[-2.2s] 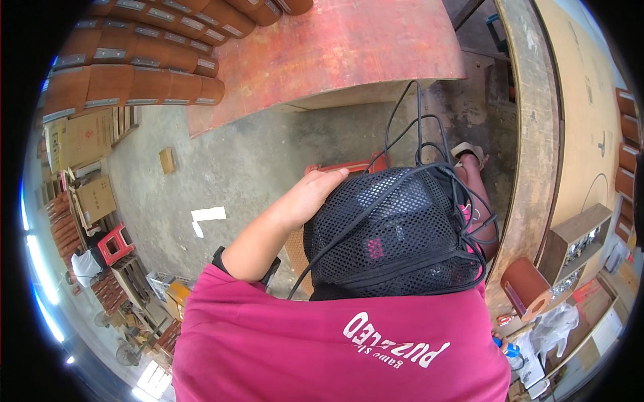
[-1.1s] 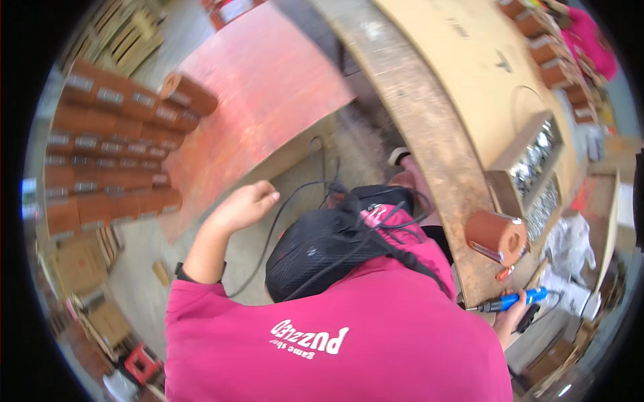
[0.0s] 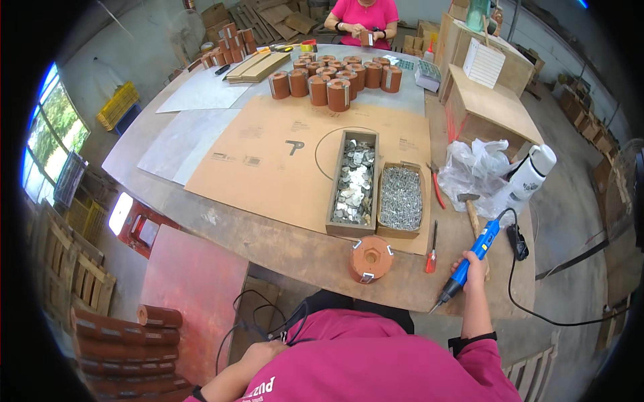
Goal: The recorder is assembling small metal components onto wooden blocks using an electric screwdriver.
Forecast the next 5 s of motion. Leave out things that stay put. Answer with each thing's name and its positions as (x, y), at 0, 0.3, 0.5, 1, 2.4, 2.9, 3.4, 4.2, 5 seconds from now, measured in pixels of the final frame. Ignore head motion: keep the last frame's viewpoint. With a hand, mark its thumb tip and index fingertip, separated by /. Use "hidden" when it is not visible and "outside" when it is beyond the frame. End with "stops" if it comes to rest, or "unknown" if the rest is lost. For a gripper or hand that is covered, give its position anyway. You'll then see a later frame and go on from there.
small metal plate: hidden hidden hidden (350, 194) hidden (367, 270) stops
left hand: (289, 362)/(292, 353) (279, 376)/(277, 367) (294, 365)/(293, 356) (352, 196)/(351, 190) (363, 253)/(368, 247) (366, 279)/(371, 259) (368, 279)/(373, 261) (370, 282)/(371, 267) (375, 280)/(374, 248)

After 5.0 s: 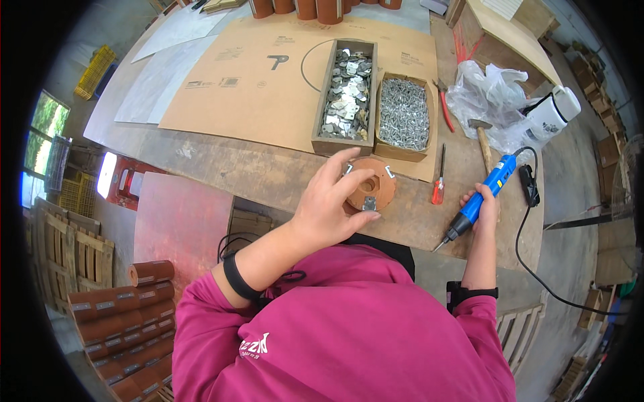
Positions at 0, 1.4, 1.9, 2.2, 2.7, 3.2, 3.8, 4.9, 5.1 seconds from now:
blue electric screwdriver: (481, 198) (514, 185) (526, 212) (532, 216) (534, 196) (507, 167) (462, 132) (505, 170) (508, 172)
left hand: (373, 213)/(373, 173) (395, 162)/(395, 153) (369, 213)/(367, 201) (369, 221)/(367, 212) (372, 216)/(382, 199) (365, 218)/(377, 197) (371, 213)/(368, 185) (373, 199)/(374, 195) (374, 199)/(374, 197)
right hand: (478, 184)/(477, 187) (518, 169)/(514, 163) (550, 221)/(566, 144) (542, 226)/(563, 147) (491, 191)/(543, 120) (422, 167)/(476, 104) (375, 162)/(380, 146) (440, 162)/(491, 100) (451, 161)/(498, 103)

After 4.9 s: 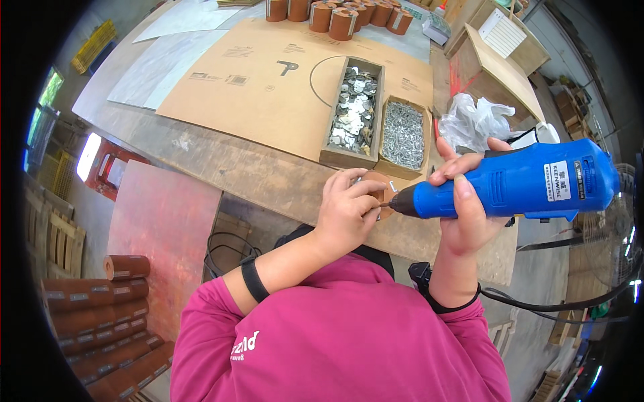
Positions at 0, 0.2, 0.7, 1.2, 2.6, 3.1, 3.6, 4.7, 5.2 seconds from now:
blue electric screwdriver: (503, 187) (505, 188) (501, 189) (496, 188) (487, 157) (485, 160) (483, 163) (520, 205) (494, 212)
left hand: (374, 209)/(377, 205) (375, 209)/(376, 207) (379, 221)/(379, 205) (377, 227)/(380, 205) (376, 228)/(377, 209) (374, 223)/(375, 208) (373, 224)/(375, 208) (374, 221)/(377, 203) (385, 227)/(380, 201)
right hand: (456, 177)/(496, 135) (464, 177)/(501, 137) (461, 181)/(497, 140) (441, 188)/(476, 143) (435, 159)/(464, 120) unknown

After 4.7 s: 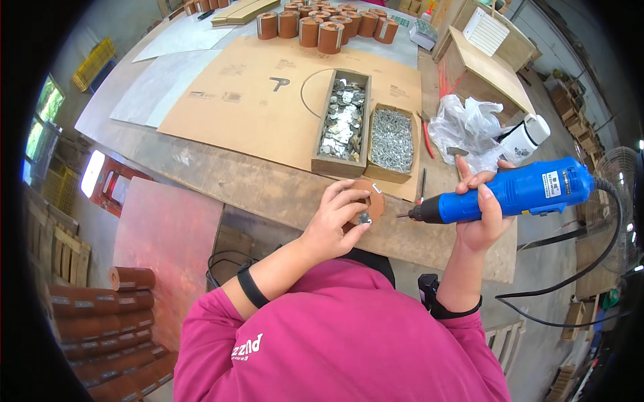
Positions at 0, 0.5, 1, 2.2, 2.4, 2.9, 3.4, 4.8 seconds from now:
blue electric screwdriver: (505, 196) (489, 209) (499, 200) (474, 248) stops
left hand: (364, 226)/(366, 208) (376, 232)/(368, 206) (359, 284)/(357, 277) (318, 310)/(322, 301) (336, 300)/(340, 291) (317, 308)/(314, 305) (297, 328)/(297, 323) (387, 215)/(365, 197)
right hand: (484, 190)/(506, 157) (487, 201)/(489, 196) (481, 216)/(477, 217) (478, 234)/(474, 237) stops

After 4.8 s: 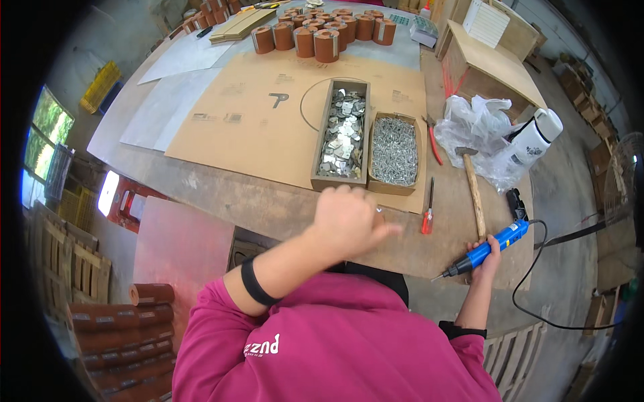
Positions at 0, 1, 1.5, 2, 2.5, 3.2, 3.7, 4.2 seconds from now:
small metal plate: hidden hidden hidden (347, 139) hidden hidden (364, 239) (366, 240)
left hand: (390, 229)/(367, 212) (367, 246)/(366, 222) (334, 146)/(331, 141) (344, 143)/(343, 138) (370, 227)/(375, 221) (372, 244)/(372, 223) (358, 251)/(363, 226) (363, 249)/(362, 235)

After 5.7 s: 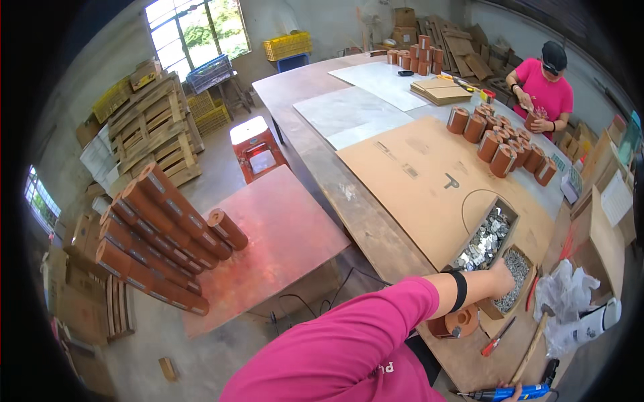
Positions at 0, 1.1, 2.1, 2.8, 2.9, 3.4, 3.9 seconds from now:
blue electric screwdriver: (511, 393) (537, 385) (542, 358) (549, 331) (548, 328) (545, 317) (537, 314)
small silver screw: hidden (446, 346) (470, 333) (468, 324) (468, 322) (466, 316) (466, 312)
left hand: (493, 293)/(495, 290) (443, 350)/(446, 344) (443, 344)/(462, 334) (446, 338)/(465, 328) (446, 339)/(464, 327) (450, 338)/(461, 321) (452, 338)/(458, 323)
right hand: (522, 384)/(518, 382) (551, 395)/(580, 352) (543, 354)/(573, 316) (521, 315)/(557, 291) (519, 313)/(554, 289) (516, 309)/(548, 284) (518, 306)/(546, 281)

